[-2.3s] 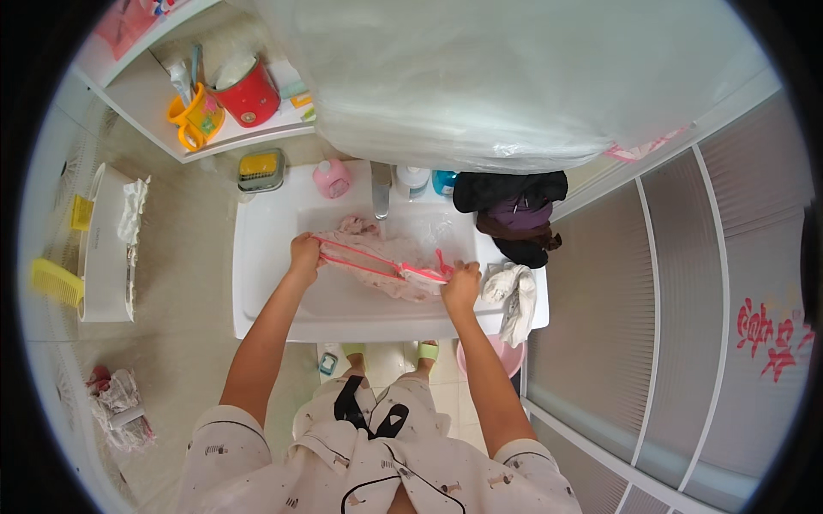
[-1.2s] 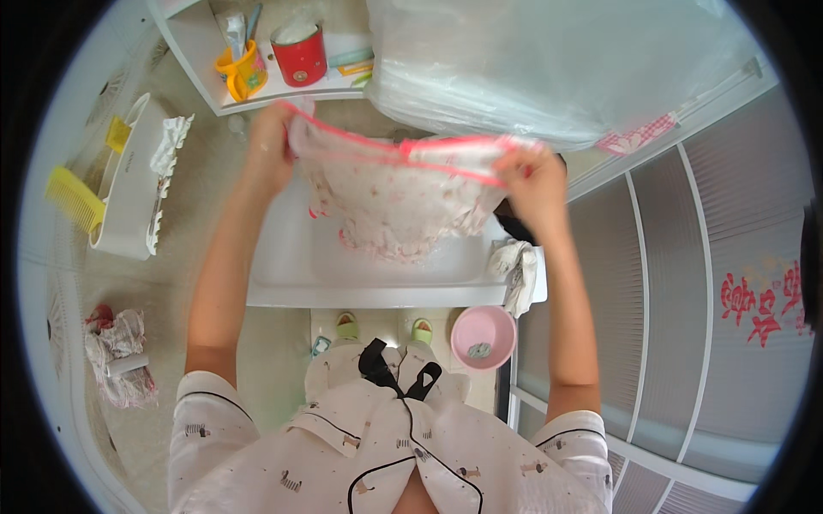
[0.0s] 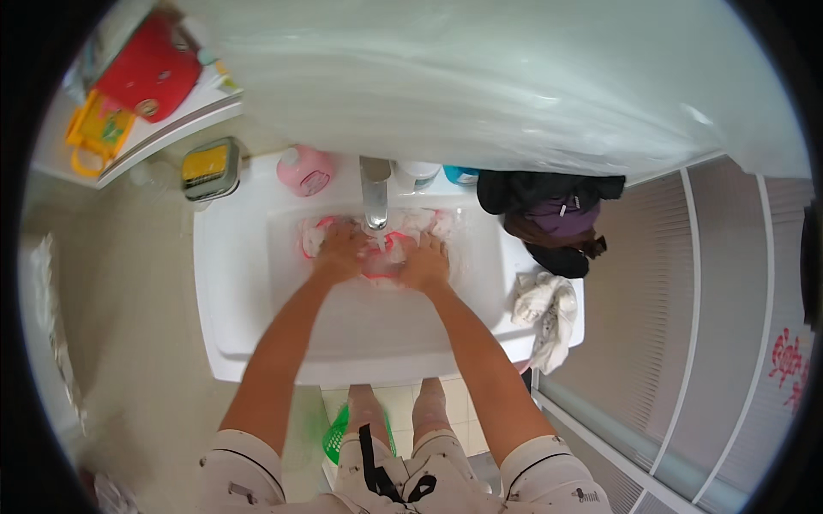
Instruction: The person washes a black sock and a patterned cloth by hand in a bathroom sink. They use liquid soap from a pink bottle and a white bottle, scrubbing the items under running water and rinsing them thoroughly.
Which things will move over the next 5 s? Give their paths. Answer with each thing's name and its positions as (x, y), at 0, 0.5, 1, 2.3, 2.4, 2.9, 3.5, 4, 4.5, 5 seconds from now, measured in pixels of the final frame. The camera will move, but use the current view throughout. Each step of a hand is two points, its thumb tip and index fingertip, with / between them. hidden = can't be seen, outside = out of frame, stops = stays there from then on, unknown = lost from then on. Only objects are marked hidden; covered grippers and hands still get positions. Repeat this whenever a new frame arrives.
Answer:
white patterned garment with pink trim: (379, 247) (373, 277) (274, 395) (383, 247) (382, 256) (358, 289) (369, 281) (386, 255) (375, 258) (378, 254)
left hand: (358, 258)/(364, 235) (242, 243)/(253, 235) unknown
right hand: (402, 267)/(411, 243) (484, 255)/(464, 205) unknown

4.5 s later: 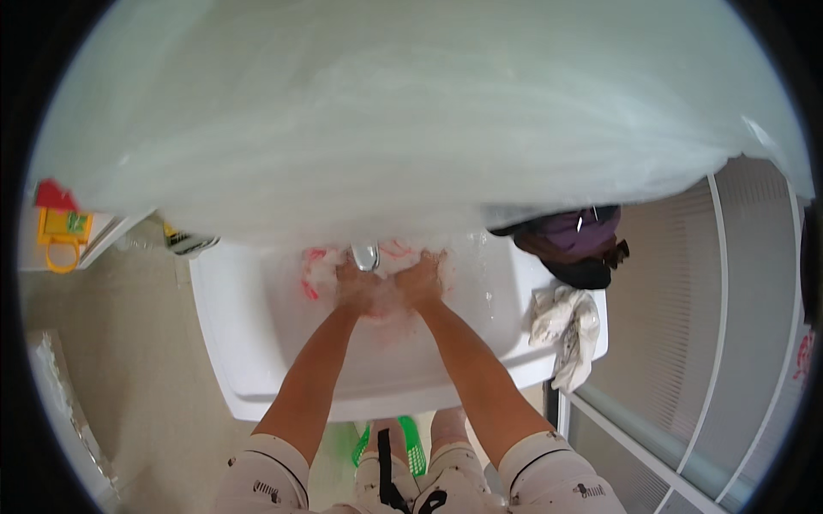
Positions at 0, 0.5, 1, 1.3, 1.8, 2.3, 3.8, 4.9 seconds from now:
white patterned garment with pink trim: (383, 283) (384, 281) (390, 269) (386, 280) (359, 356) (310, 441) (374, 293) (381, 286)
left hand: (381, 276)/(365, 261) (369, 282)/(358, 264) (379, 272)/(371, 252) (323, 282)/(322, 269) (212, 316)/(206, 308) (88, 298)/(72, 288) (348, 323)/(350, 302) (379, 281)/(362, 275)
right hand: (392, 271)/(420, 248) (411, 281)/(399, 250) (382, 271)/(386, 240) (431, 294)/(440, 274) (496, 308)/(472, 282) (716, 303)/(759, 274) (407, 275)/(384, 225) (391, 279)/(396, 265)

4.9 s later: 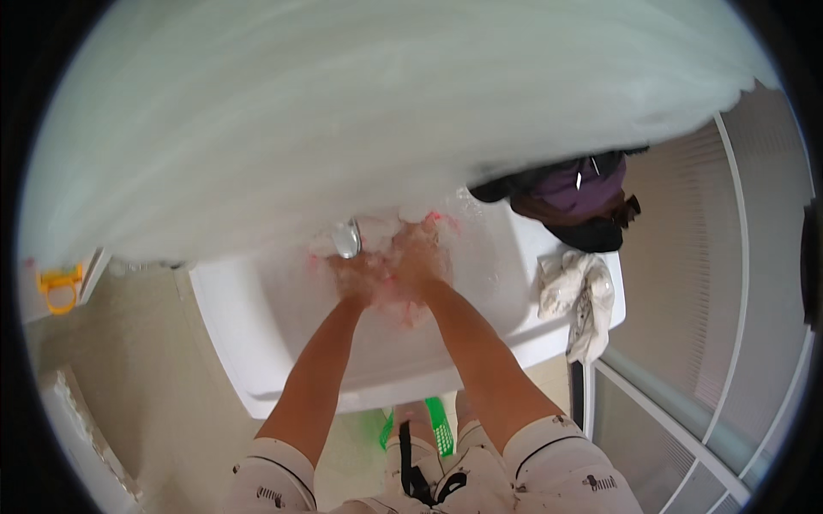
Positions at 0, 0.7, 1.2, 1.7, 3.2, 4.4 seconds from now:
white patterned garment with pink trim: (386, 267) (338, 345) (261, 404) (397, 279) (389, 263) (375, 272)
left hand: (383, 261)/(366, 258) (172, 315)/(192, 295) (126, 319)/(136, 290) (337, 316)/(318, 302) (350, 294)/(369, 297) (339, 268)/(357, 263)
right hand: (394, 259)/(398, 244) (488, 235)/(421, 235) (571, 429)/(413, 282) (470, 283)/(498, 265) (403, 285)/(430, 268) (325, 319)/(344, 296)

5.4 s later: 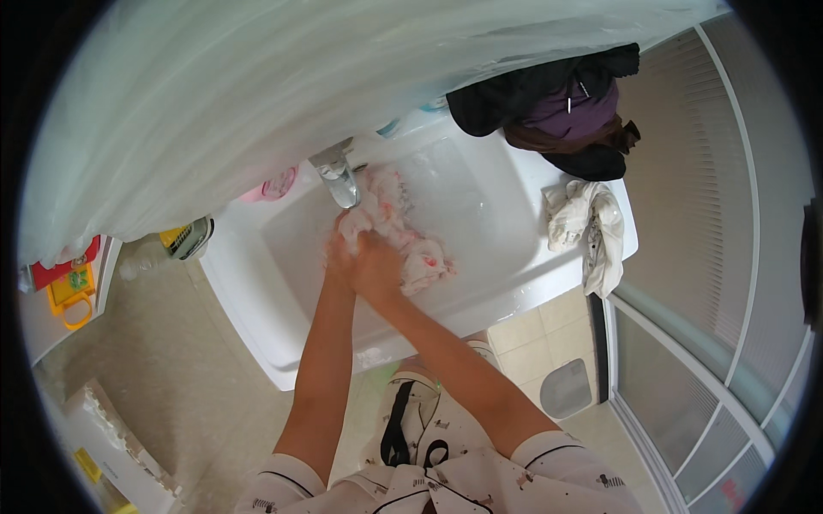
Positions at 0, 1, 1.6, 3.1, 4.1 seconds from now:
white patterned garment with pink trim: (388, 231) (384, 243) (391, 211) (385, 300) (356, 230)
left hand: (350, 202)/(370, 197) (376, 244)/(368, 222) (401, 243)/(388, 201) (237, 265)/(246, 233) (374, 238)/(402, 217)
right hand: (343, 241)/(363, 243) (376, 209)/(389, 184) (388, 196)/(403, 163) (540, 211)/(530, 178) (404, 250)/(413, 217)

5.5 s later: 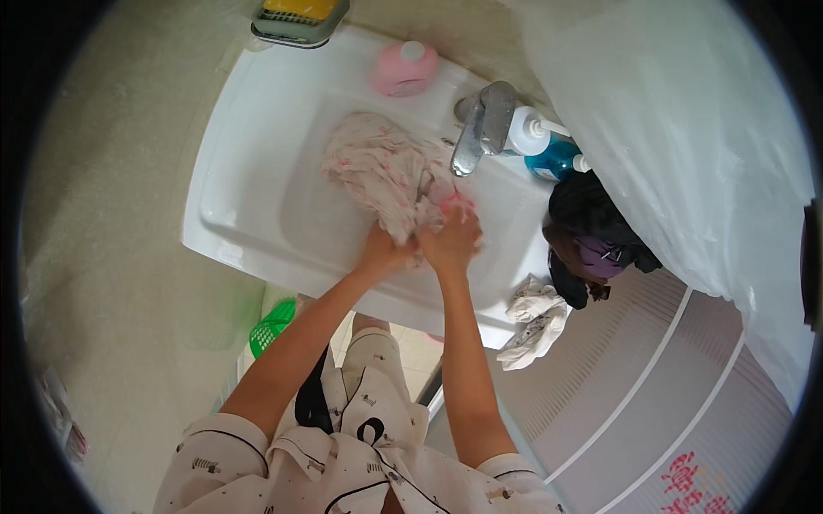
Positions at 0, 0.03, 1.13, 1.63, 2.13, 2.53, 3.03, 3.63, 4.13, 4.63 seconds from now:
white patterned garment with pink trim: (392, 173) (393, 173) (395, 202) (401, 197) (396, 200) (414, 202) (410, 198) (437, 215) (428, 189) (436, 211)
left hand: (416, 236)/(412, 222) (420, 242)/(414, 224) (398, 178)/(377, 130) (374, 165)/(391, 157) (377, 209)/(393, 169) (414, 172)/(402, 152) (402, 175)/(417, 166) (384, 224)/(391, 194) (394, 214)/(380, 192) (354, 170)/(352, 165)
right hand: (416, 222)/(439, 206) (413, 221)/(438, 200) (420, 176)/(465, 173) (371, 176)/(391, 167) (399, 196)/(432, 168) (428, 181)/(431, 180) (397, 186)/(404, 195) (439, 234)/(470, 222) (418, 196)/(441, 187) (454, 288)/(460, 272)

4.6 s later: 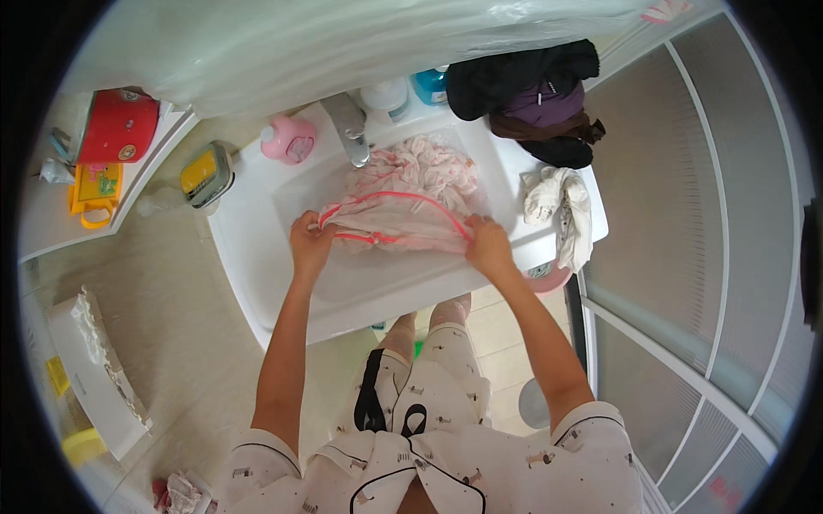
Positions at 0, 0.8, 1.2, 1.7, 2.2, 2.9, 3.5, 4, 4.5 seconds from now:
white patterned garment with pink trim: (405, 199) (344, 237) (386, 232) (347, 239) (375, 216) (383, 194) (359, 225) (306, 227) (396, 196)
left hand: (329, 224)/(325, 222) (267, 263)/(248, 238) (373, 208)/(367, 188) (241, 233)/(247, 229) (294, 239)/(298, 207) (364, 208)/(363, 195) (255, 220)/(264, 174) (136, 251)/(121, 188) (384, 205)/(389, 181)
right hand: (475, 240)/(469, 224) (399, 190)/(385, 179) (373, 225)/(347, 191) (427, 206)/(416, 177) (461, 201)/(445, 173) (396, 190)/(398, 174) (477, 181)/(439, 154) (520, 164)/(500, 103) (405, 199)/(402, 174)

